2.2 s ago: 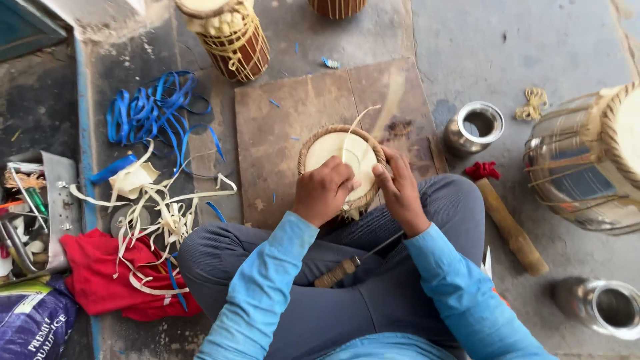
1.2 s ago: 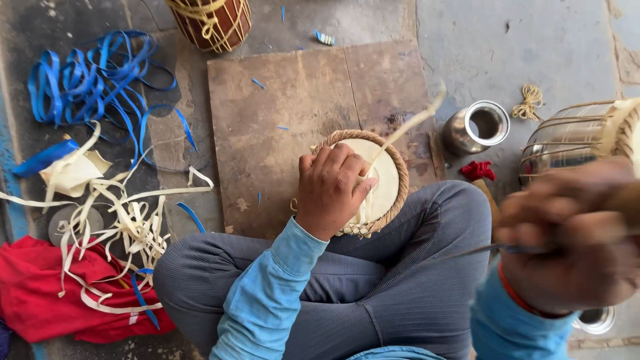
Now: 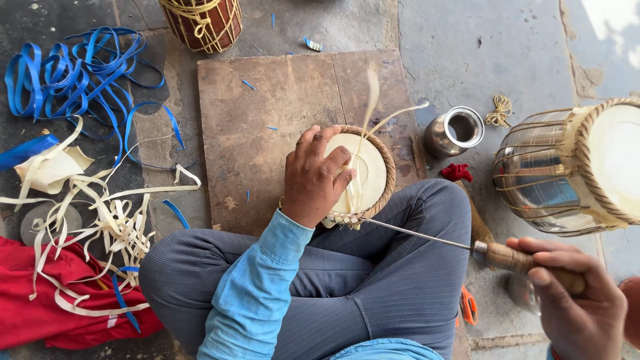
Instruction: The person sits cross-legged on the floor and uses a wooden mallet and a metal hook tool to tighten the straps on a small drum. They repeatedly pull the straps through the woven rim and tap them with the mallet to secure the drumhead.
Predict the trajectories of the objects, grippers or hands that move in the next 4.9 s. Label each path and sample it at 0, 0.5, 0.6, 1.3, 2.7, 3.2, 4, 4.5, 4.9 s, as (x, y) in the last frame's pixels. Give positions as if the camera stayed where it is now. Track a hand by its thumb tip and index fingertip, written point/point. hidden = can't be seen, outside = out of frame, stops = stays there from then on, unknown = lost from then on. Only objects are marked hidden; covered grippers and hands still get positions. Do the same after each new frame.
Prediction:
small red drum with woven rim: (350, 176) (350, 176) (349, 177) (349, 177) (360, 197) (360, 197) (358, 190) (349, 185) (349, 182)
metal awl with wooden handle: (480, 250) (456, 288) (450, 293) (393, 299) (418, 334) (418, 334) (387, 306) (376, 300) (375, 300)
cream rawhide lacing strap: (368, 135) (361, 134) (360, 133) (354, 136) (372, 249) (339, 236) (348, 185) (336, 177) (347, 178)
left hand: (354, 173)/(347, 158) (354, 173)/(348, 163) (353, 171)/(347, 163) (351, 164)/(344, 162) (373, 273)/(366, 264) (359, 268)/(348, 269) (341, 218)/(329, 223) (338, 207)/(328, 213) (359, 219)/(348, 216)
right hand: (534, 276)/(533, 265) (487, 336)/(471, 291) (477, 334)/(463, 290) (396, 315)/(392, 285) (430, 318)/(414, 310) (393, 284)/(387, 288) (374, 324)/(364, 279) (364, 314)/(353, 281) (368, 315)/(358, 295)

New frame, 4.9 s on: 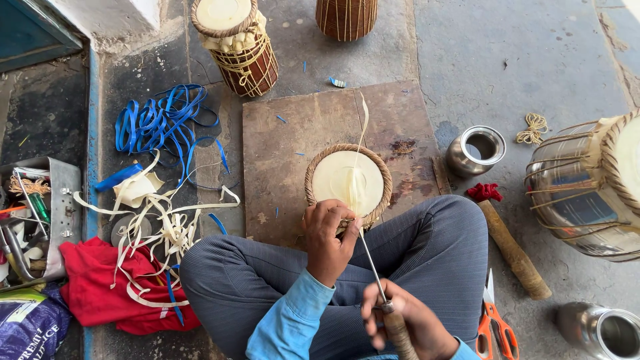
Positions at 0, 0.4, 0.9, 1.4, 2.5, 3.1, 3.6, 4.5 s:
small red drum with woven rim: (348, 186) (343, 184) (346, 189) (343, 186) (355, 196) (353, 197) (344, 190) (332, 176)
metal awl with wooden handle: (386, 303) (406, 318) (349, 280) (349, 280) (349, 280) (349, 280) (347, 280) hidden
cream rawhide lacing strap: (355, 187) (348, 187) (347, 189) (377, 260) (364, 245) (357, 241) (380, 250) (380, 250)
left hand: (361, 220)/(352, 217) (346, 220)/(338, 213) (346, 216)/(336, 209) (348, 204)/(333, 191) (367, 168)/(376, 157) (363, 165)/(374, 156) (336, 128)/(334, 115) (344, 224)/(337, 207)
right hand: (378, 317)/(371, 300) (421, 319)/(403, 307) (361, 259)/(357, 246) (426, 298)/(424, 308) (370, 252)/(369, 259) (361, 243)/(354, 260) (359, 281)/(355, 274) unknown

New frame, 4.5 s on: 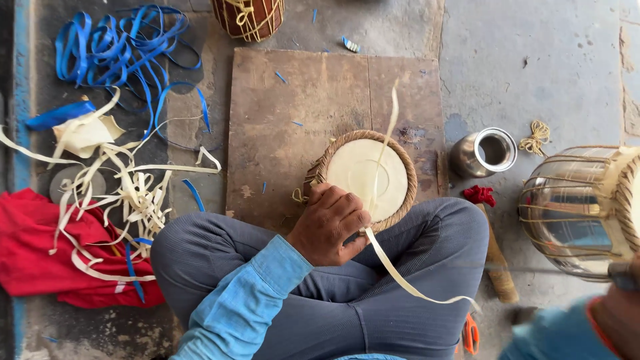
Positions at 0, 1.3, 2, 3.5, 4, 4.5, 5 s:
small red drum with woven rim: (364, 182) (367, 180) (368, 183) (381, 207) stops
metal awl with wooden handle: hidden (477, 316) (412, 311) outside stops
cream rawhide lacing strap: (402, 282) (402, 282) (402, 282) (394, 272) (425, 250) (399, 282) (383, 266)
left hand: (367, 240)/(365, 222) (374, 240)/(369, 223) (375, 237)/(369, 223) (405, 305)/(402, 303) (412, 238)/(414, 235) (391, 257)/(391, 249) (423, 319)/(411, 312)

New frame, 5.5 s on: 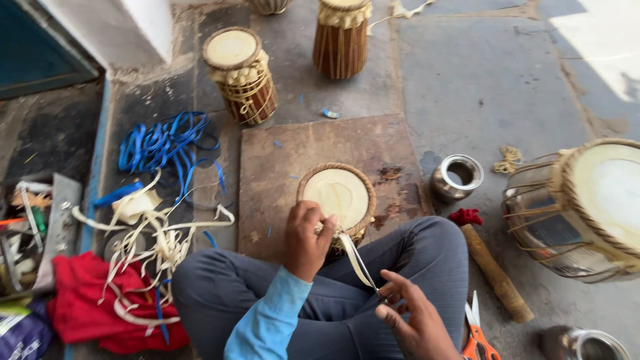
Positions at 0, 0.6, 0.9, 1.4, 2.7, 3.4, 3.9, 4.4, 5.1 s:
small red drum with woven rim: (337, 203) (336, 201) (333, 198) (336, 207) (335, 203) (341, 208) (336, 201) (334, 184) (319, 168)
metal awl with wooden handle: (379, 293) (372, 301) (435, 296) (310, 319) (331, 298) (331, 298) (331, 298) (334, 292) (380, 202)
cream rawhide lacing strap: (354, 258) (351, 260) (361, 266) (365, 283) (350, 263) (355, 258) (354, 251) (351, 129) (329, 98)
left hand: (334, 216)/(321, 221) (343, 222)/(334, 224) (345, 225)/(336, 223) (342, 229)/(340, 223) (344, 248)/(340, 229) (342, 252)/(338, 239) (348, 245)/(343, 227) (340, 169)/(329, 167) (313, 146)/(307, 149)
right hand: (382, 304)/(385, 272) (373, 306)/(364, 288) (457, 335)/(438, 302) (326, 323)/(307, 314) (356, 263)/(353, 266) (372, 249)/(365, 258) (372, 280)/(360, 269) (358, 296)/(346, 277) (386, 226)/(388, 197)

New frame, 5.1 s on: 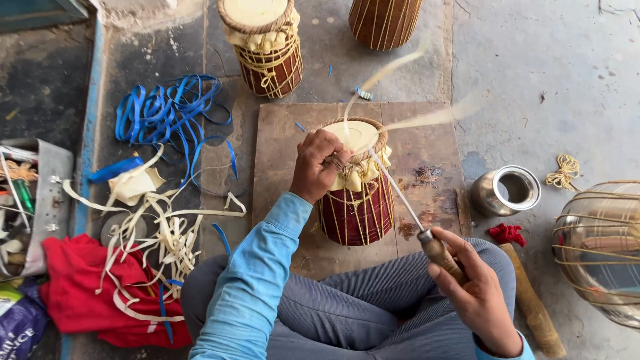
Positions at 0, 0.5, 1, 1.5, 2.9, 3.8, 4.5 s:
small red drum with woven rim: (354, 183) (351, 180) (349, 179) (350, 178) (378, 215) (393, 231) (380, 223)
metal awl with wooden handle: (424, 235) (416, 242) (417, 241) (410, 224) (390, 293) stops
cream rawhide lacing strap: (410, 123) (410, 123) (410, 123) (410, 123) (433, 325) (453, 318) (417, 284)
left hand: (350, 155)/(340, 156) (368, 180)/(345, 156) (373, 177)/(348, 153) (374, 161)/(341, 146) (397, 252)/(396, 254) (406, 268)/(396, 256) (393, 244)/(376, 241)
right hand: (430, 268)/(435, 230) (424, 271)/(427, 234) (425, 274)/(425, 231) (413, 248)/(419, 215) (407, 277)/(398, 264) (419, 270)/(420, 258) (401, 304)/(399, 299)

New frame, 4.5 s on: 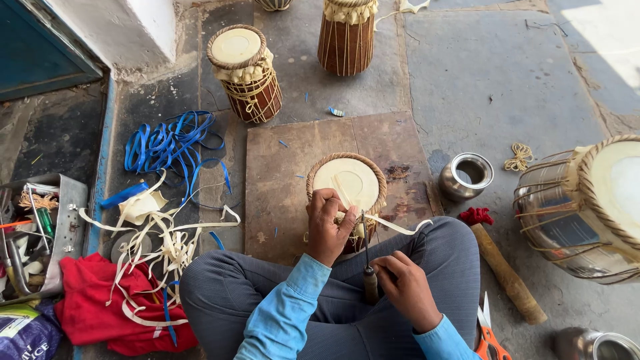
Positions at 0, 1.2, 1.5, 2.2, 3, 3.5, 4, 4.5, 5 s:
small red drum with woven rim: (346, 195) (339, 186) (342, 188) (349, 201) (349, 179) (336, 178) (326, 182) (331, 184) (332, 174)
metal awl with wooden handle: (368, 270) (363, 242) (356, 312) (351, 307) (351, 307) (351, 307) (349, 308) (404, 242) (399, 220)
cream rawhide lacing strap: (360, 212) (337, 160) (328, 127) (371, 225) (368, 204) (355, 194) (369, 190) stops
left hand: (358, 210)/(345, 211) (353, 177)/(340, 172) (336, 151)/(331, 150) (365, 235)/(355, 221) (365, 192)/(359, 168) (346, 171)/(346, 151) (329, 162)/(327, 147) (322, 148)/(317, 152) (332, 146)/(330, 148)
right hand: (376, 268)/(375, 266) (359, 240)/(352, 236) (370, 319)/(361, 314) (362, 238)/(374, 237) (364, 215)/(371, 205) (361, 218)/(372, 218) (362, 315)/(351, 287) (402, 259)/(397, 239) (393, 227)/(396, 199)

